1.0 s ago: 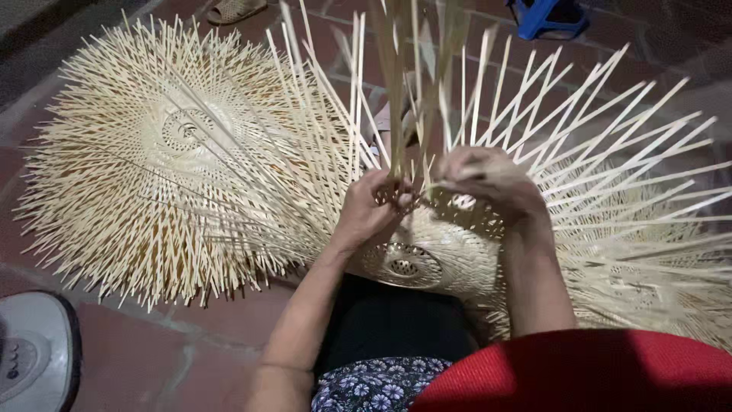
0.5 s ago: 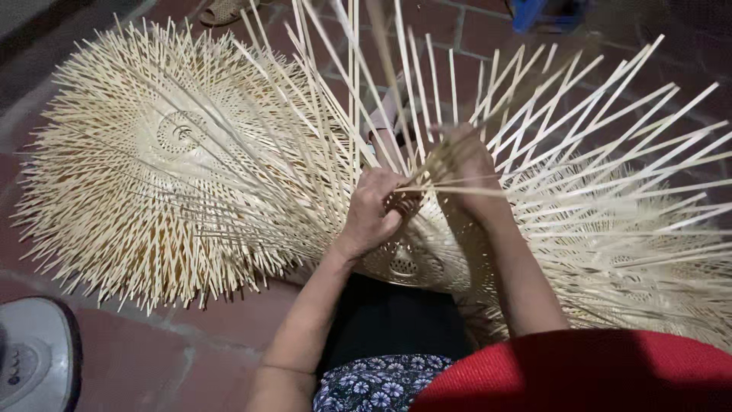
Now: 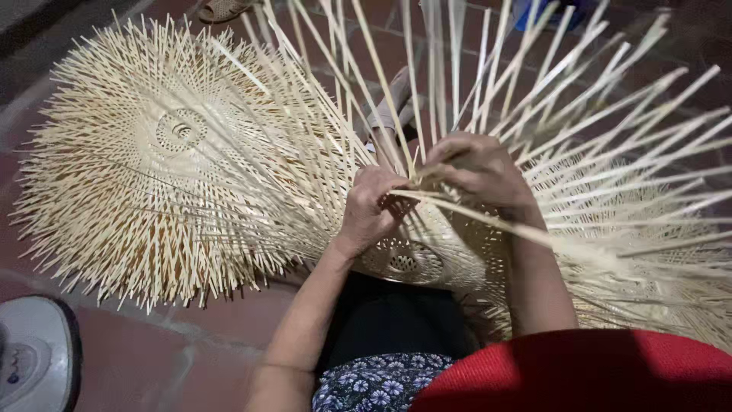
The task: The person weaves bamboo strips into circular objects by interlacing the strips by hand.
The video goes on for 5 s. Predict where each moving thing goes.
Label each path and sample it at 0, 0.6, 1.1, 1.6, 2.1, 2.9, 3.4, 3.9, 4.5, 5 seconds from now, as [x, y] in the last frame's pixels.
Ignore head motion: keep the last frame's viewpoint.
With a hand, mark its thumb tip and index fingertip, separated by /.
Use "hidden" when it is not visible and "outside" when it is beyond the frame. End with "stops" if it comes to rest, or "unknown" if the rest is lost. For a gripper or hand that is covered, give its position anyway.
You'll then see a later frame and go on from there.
partly woven round bamboo piece with long loose strips: [429, 240] [427, 241] [431, 242] [430, 242] [427, 243] [427, 237] [420, 239] [476, 81] [422, 228] [414, 238]
left hand: [418, 198]/[415, 187] [409, 187]/[402, 175] [426, 202]/[419, 193] [426, 200]/[423, 191] [418, 199]/[418, 194] [411, 198]/[406, 190] [386, 182]/[379, 174] outside/[477, 0] [414, 192]/[407, 171] [402, 196]/[397, 175]
right hand: [424, 169]/[423, 164] [459, 177]/[441, 166] [427, 157]/[429, 157] [406, 179]/[408, 169] [417, 178]/[417, 175] [430, 169]/[425, 154] [446, 150]/[440, 156] outside [458, 158]/[452, 151] [440, 150]/[430, 140]

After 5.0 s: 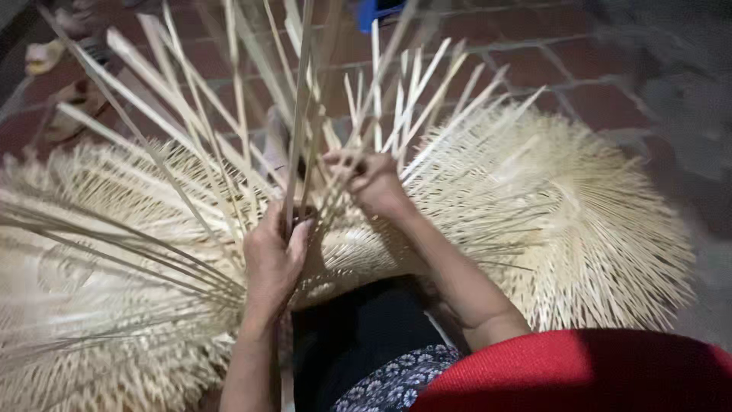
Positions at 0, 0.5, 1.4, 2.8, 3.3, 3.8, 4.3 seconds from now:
partly woven round bamboo piece with long loose strips: [337, 257] [366, 253] [354, 251] [350, 253] [349, 253] stops
left hand: [311, 224]/[300, 207] [345, 222]/[340, 201] [334, 217]/[331, 197] [342, 217]/[341, 210] [351, 215]/[346, 209] [335, 209]/[329, 198] [336, 210]/[335, 204]
right hand: [334, 171]/[324, 164] [365, 172]/[369, 177] [374, 191]/[365, 185] [353, 179]/[357, 156] [340, 200]/[335, 188] [360, 197]/[353, 192] [338, 193]/[335, 187]

